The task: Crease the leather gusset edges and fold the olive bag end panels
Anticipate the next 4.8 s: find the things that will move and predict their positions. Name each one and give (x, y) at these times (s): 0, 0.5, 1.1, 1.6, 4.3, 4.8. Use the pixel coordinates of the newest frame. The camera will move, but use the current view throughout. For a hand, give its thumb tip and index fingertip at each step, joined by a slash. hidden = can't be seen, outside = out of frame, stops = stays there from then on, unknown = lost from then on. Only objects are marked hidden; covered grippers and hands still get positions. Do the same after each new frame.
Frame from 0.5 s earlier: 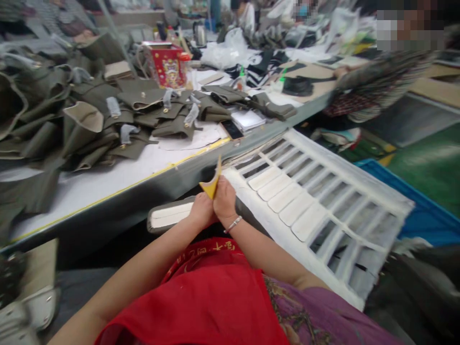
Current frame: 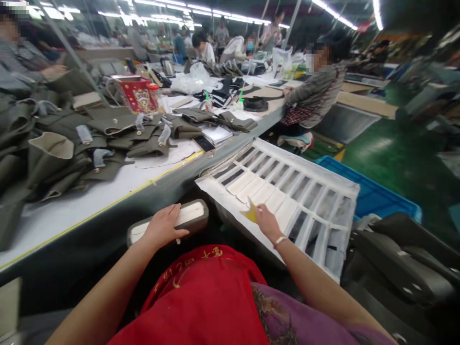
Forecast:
yellow flat creasing tool: (251, 212) (274, 236) stops
olive leather bag body: (170, 224) (192, 219) (197, 221) (199, 221) (188, 216) (180, 217)
olive oblong panel with metal studs: outside outside outside outside outside (166, 260)
left hand: (188, 230)/(182, 206) (141, 248)/(140, 218) (140, 244)/(136, 208) (149, 242)/(146, 214) outside (104, 252)/(114, 245)

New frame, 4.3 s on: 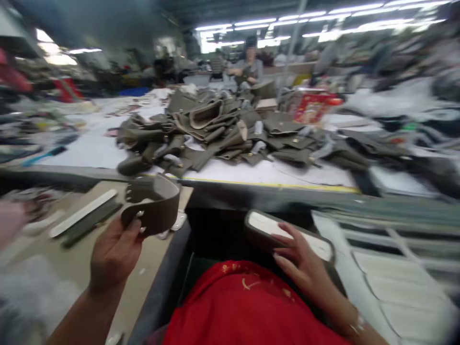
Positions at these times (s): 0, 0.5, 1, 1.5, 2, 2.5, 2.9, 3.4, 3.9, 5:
olive leather bag body: (289, 241) (276, 233) (276, 233) (276, 233) (274, 227) (275, 228) (277, 229) (293, 230) (286, 225) (286, 225)
olive oblong panel with metal studs: (155, 206) (270, 262) (284, 237) (281, 239) (285, 239) (286, 239) (287, 239) (297, 242) (294, 241) (293, 239)
left hand: (164, 217)/(166, 203) (263, 227)/(261, 224) (270, 219)/(264, 216) (269, 218)/(260, 213) (334, 271)/(337, 240) (334, 272)/(338, 244) (335, 270)/(337, 245) (295, 227)/(289, 213) (261, 214)/(251, 218) (256, 212)/(250, 216)
right hand: (284, 260)/(287, 228) (345, 278)/(329, 283) (348, 253)/(351, 265) (344, 251)/(347, 264) (344, 253)/(348, 265) (346, 256)/(349, 266) (346, 254)/(350, 265) (335, 252)/(344, 262) (330, 248)/(338, 256) (327, 246)/(333, 251)

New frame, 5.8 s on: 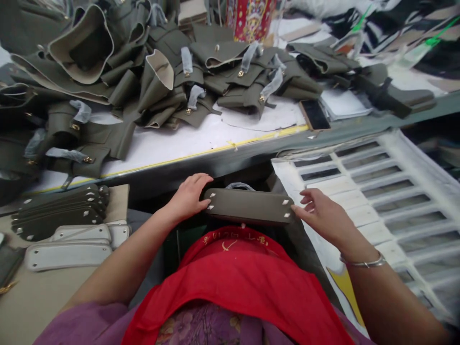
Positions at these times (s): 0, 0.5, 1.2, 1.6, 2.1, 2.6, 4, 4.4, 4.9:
olive leather bag body: (246, 221) (248, 218) (248, 218) (246, 221) (248, 222) (243, 191) stops
left hand: (212, 201)/(214, 184) (239, 223)/(243, 191) (240, 220)/(244, 187) (237, 220)/(245, 199) (233, 221)/(240, 205) (210, 200)/(204, 197) (205, 197)/(202, 203) stops
right hand: (290, 205)/(297, 195) (263, 223)/(260, 192) (261, 218)/(260, 193) (261, 220)/(252, 198) (263, 221)/(252, 205) (233, 214)/(231, 190) (211, 210)/(214, 189) stops

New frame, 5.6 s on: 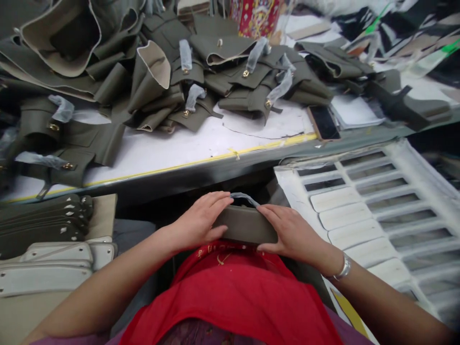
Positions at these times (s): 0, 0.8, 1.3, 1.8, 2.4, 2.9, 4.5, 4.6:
olive leather bag body: (244, 238) (248, 243) (262, 248) (255, 209) (257, 209) (264, 253) (240, 241) (241, 244)
olive oblong panel with metal studs: (244, 223) (248, 228) (256, 227) (254, 228) (255, 230) (259, 229) (239, 222) (240, 224)
left hand: (224, 229)/(233, 204) (240, 247)/(242, 211) (262, 251)/(262, 215) (293, 251)/(290, 222) (293, 254)/(293, 217) (256, 236)/(252, 202) (235, 232)/(229, 206) (233, 232)/(228, 207)
right hand: (261, 246)/(257, 210) (260, 246)/(258, 215) (293, 231)/(288, 213) (298, 232)/(289, 220) (306, 233)/(311, 241) (298, 230)/(302, 215) (248, 234)/(253, 210) (249, 235)/(254, 211)

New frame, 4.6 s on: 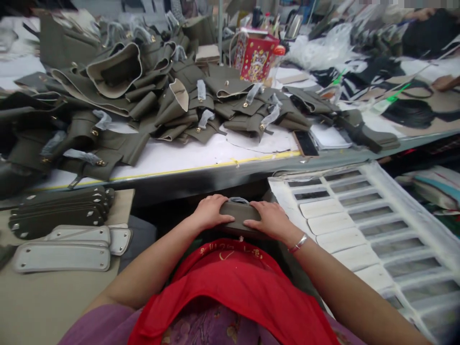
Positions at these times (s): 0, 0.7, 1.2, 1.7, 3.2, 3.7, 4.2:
olive leather bag body: (239, 229) (244, 224) (239, 234) (246, 238) (246, 237) (246, 231) (246, 236)
olive oblong panel with metal studs: (239, 214) (253, 215) (244, 220) (246, 220) stops
left hand: (234, 219)/(230, 201) (216, 208)/(218, 200) (241, 213)/(237, 205) (218, 217)/(216, 208) (211, 217)/(214, 205) (212, 203)/(214, 202) (217, 218)/(211, 206)

